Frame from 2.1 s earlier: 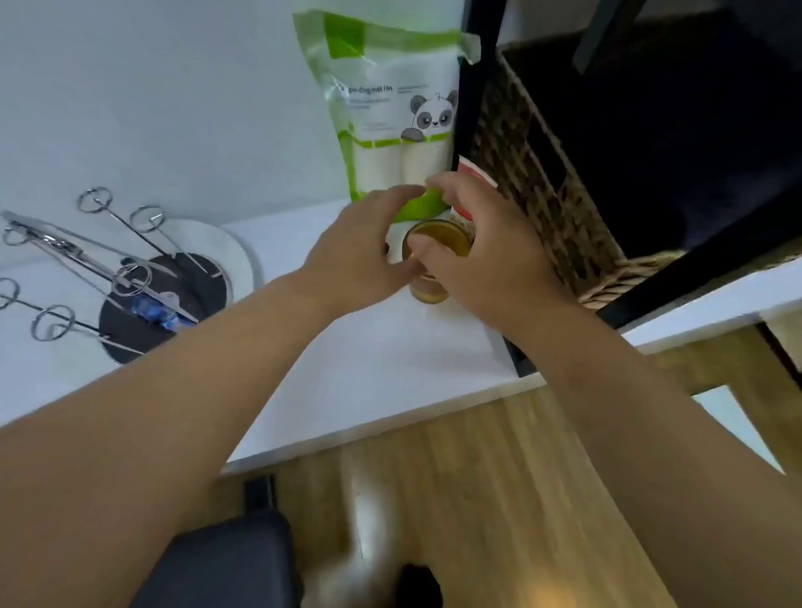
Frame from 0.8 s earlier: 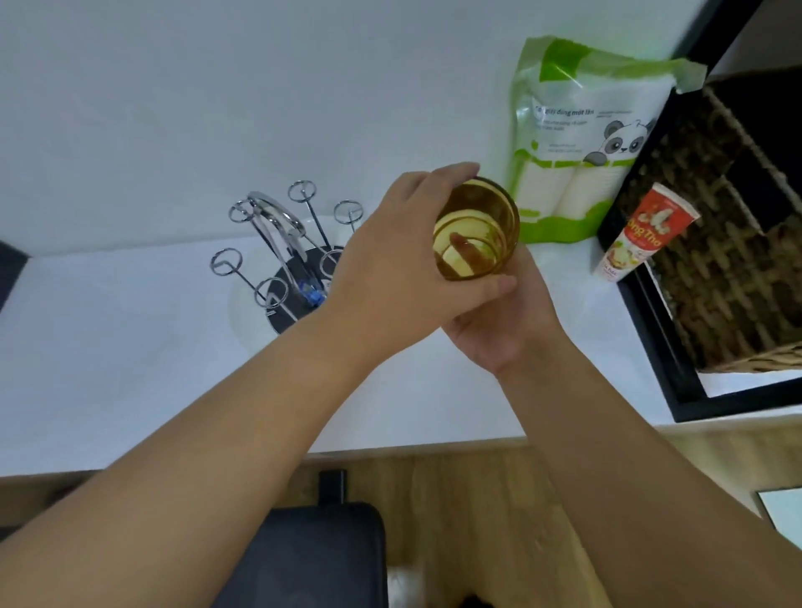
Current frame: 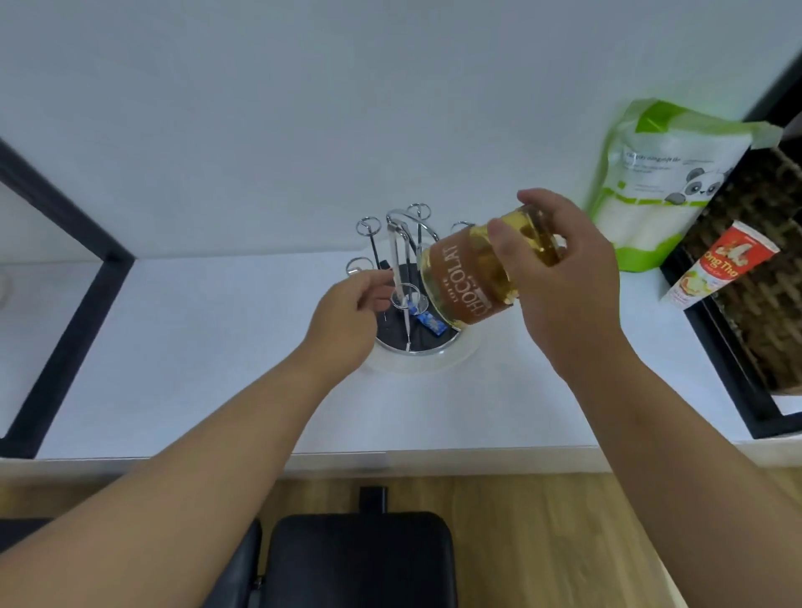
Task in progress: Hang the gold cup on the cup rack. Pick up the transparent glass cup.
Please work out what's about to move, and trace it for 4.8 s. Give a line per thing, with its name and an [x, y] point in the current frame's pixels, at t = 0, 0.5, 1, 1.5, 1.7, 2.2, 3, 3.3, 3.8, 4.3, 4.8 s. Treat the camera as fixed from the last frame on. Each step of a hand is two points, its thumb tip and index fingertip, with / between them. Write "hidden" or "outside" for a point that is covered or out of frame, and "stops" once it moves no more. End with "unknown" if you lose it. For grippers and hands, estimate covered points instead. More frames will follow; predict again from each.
gold glass cup with brown label: [486, 267] [432, 288] [409, 304] [402, 310] [402, 310] [415, 310] stops
left hand: [356, 311]/[390, 285] [358, 298]/[369, 272] [373, 280]/[368, 261] [367, 276]/[365, 256] [368, 275]/[366, 256] [394, 183]/[392, 154] unknown
right hand: [501, 221]/[518, 195] [410, 273]/[428, 222] [385, 309]/[398, 253] [378, 312]/[394, 266] [375, 316]/[395, 262] [395, 221]/[415, 164] unknown

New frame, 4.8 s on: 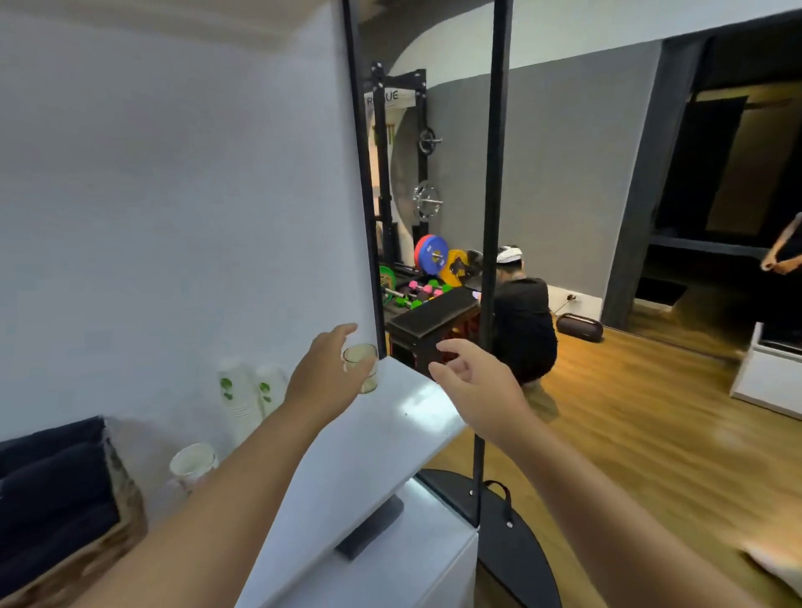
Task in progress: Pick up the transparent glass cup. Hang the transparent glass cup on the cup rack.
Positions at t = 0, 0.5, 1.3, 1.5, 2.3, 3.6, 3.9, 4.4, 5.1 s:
lightly tinted transparent glass cup: [362, 369] [362, 369] [370, 367] [376, 355] [295, 423] hidden hidden hidden outside
left hand: [374, 354]/[356, 322] [390, 353]/[364, 322] [384, 362]/[368, 340] [392, 351]/[375, 324] [337, 411]/[287, 362] unknown
right hand: [433, 360]/[438, 339] [407, 354]/[412, 334] [381, 352]/[389, 343] [396, 348]/[397, 347] [296, 415]/[263, 424] unknown

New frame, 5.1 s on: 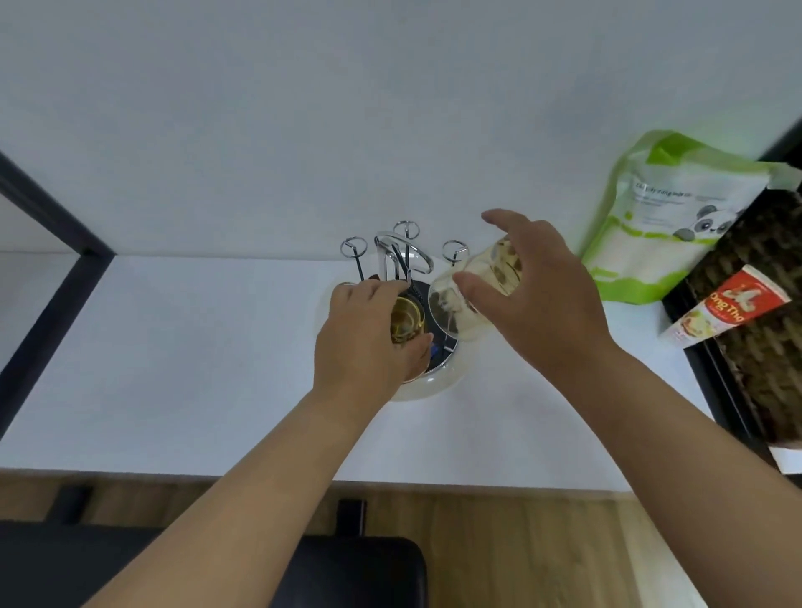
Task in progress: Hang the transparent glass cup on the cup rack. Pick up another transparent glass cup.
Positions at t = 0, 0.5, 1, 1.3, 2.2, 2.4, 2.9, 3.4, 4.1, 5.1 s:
gold glass cup with brown label: [403, 326] [359, 318] [353, 311] [356, 314] [361, 310] [346, 325] stops
lightly tinted transparent glass cup: [479, 292] [436, 323] [396, 326] [394, 344] [403, 344] [436, 351] [436, 351] hidden hidden hidden
left hand: [430, 337]/[404, 285] [373, 323]/[362, 264] [371, 320]/[360, 255] [370, 322]/[360, 257] [382, 315]/[374, 251] [420, 240]/[405, 168] unknown
right hand: [462, 274]/[487, 216] [424, 314]/[440, 244] [370, 329]/[388, 231] [373, 353]/[386, 248] [371, 355]/[377, 247] [402, 306]/[409, 164] unknown

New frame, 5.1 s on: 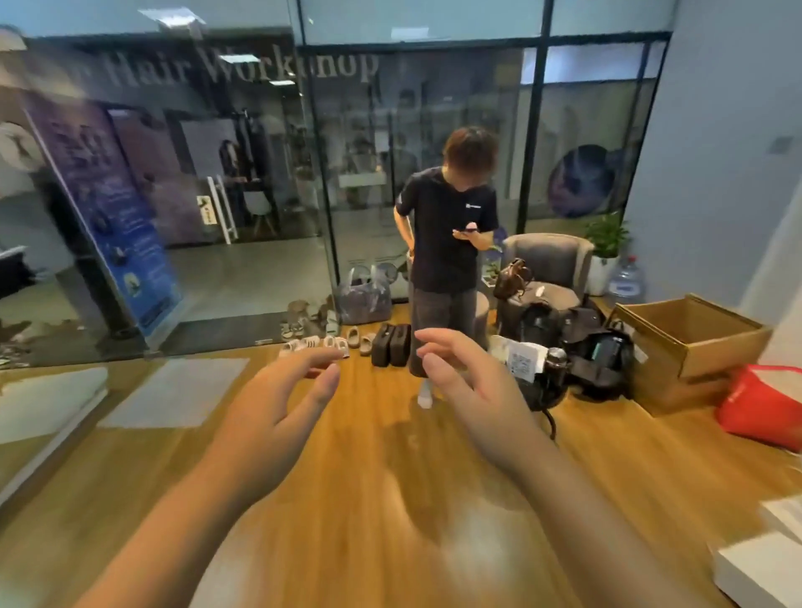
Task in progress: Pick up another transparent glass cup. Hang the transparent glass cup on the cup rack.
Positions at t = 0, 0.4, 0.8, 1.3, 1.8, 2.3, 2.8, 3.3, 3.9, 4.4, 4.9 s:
clear glass cup with cartoon face: hidden hidden hidden [523, 369] [523, 369] [523, 372] [525, 370] [575, 318] [660, 295] [739, 512] hidden
left hand: [336, 365]/[348, 348] [478, 297]/[487, 295] [533, 303]/[536, 298] [538, 342]/[538, 330] [523, 378]/[529, 362] [524, 381]/[533, 368] [527, 376]/[533, 368] [581, 329]/[589, 320] [647, 298]/[688, 286] [659, 472]/outside unknown
right hand: [428, 351]/[412, 330] [503, 298]/[499, 291] [543, 293]/[542, 288] [548, 317]/[547, 316] [530, 350]/[531, 350] [527, 354]/[528, 353] [531, 357]/[533, 355] [597, 333]/[592, 338] [680, 303]/[679, 322] outside unknown

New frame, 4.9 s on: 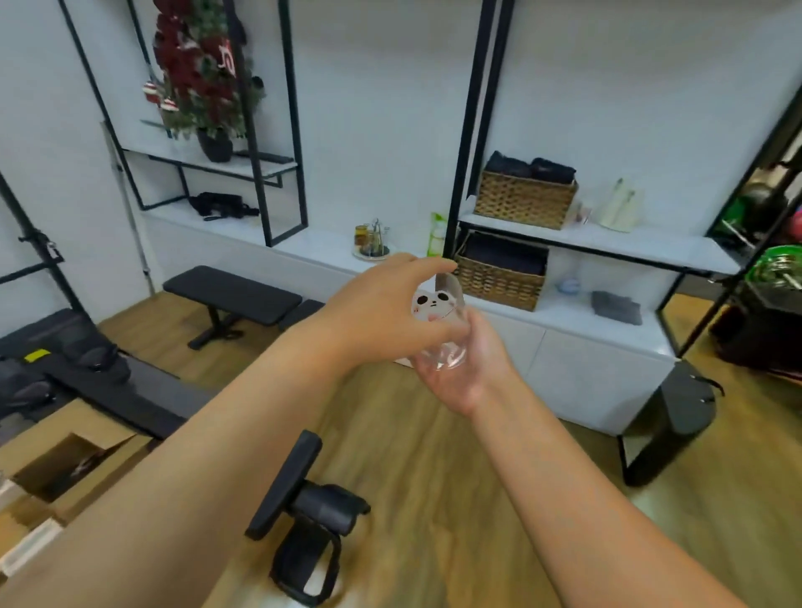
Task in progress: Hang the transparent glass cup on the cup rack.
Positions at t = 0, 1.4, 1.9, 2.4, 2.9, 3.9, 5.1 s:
lightly tinted transparent glass cup: hidden hidden hidden [377, 216] [375, 230] stops
clear glass cup with cartoon face: [440, 321] [423, 161] [398, 175] [393, 209] [384, 223] [381, 234] [381, 231]
left hand: [469, 319]/[461, 259] [401, 161]/[403, 158] [382, 184]/[385, 176] [381, 218]/[380, 210] [378, 233]/[376, 223] [374, 233]/[374, 222] [365, 234]/[367, 223]
right hand: [446, 304]/[425, 311] [419, 151]/[426, 149] [394, 174]/[399, 170] [388, 213]/[393, 206] [381, 226]/[384, 219] [376, 241]/[380, 233] [370, 236]/[380, 226]

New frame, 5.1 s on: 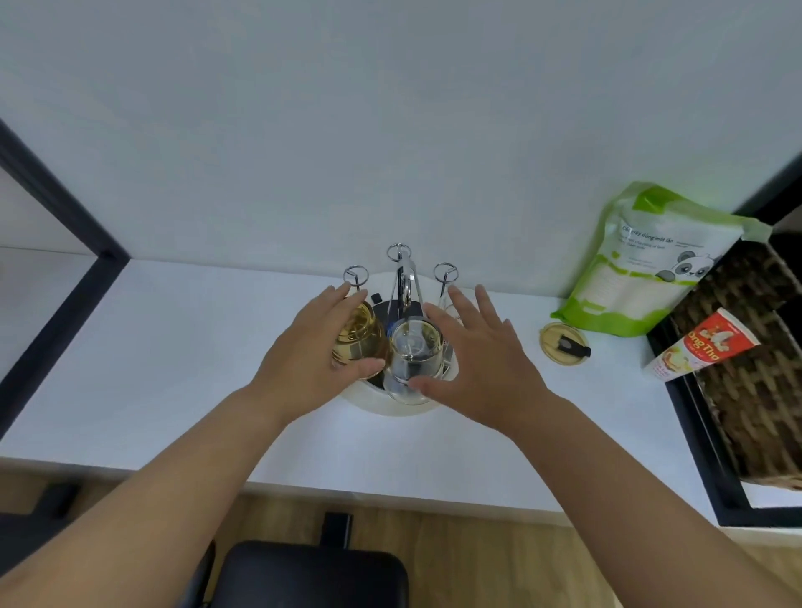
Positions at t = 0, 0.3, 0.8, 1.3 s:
left hand: [383, 361]/[365, 289] [366, 354]/[359, 289] stops
right hand: [413, 379]/[428, 298] [405, 372]/[426, 309] [403, 376]/[418, 317] [397, 374]/[418, 318]

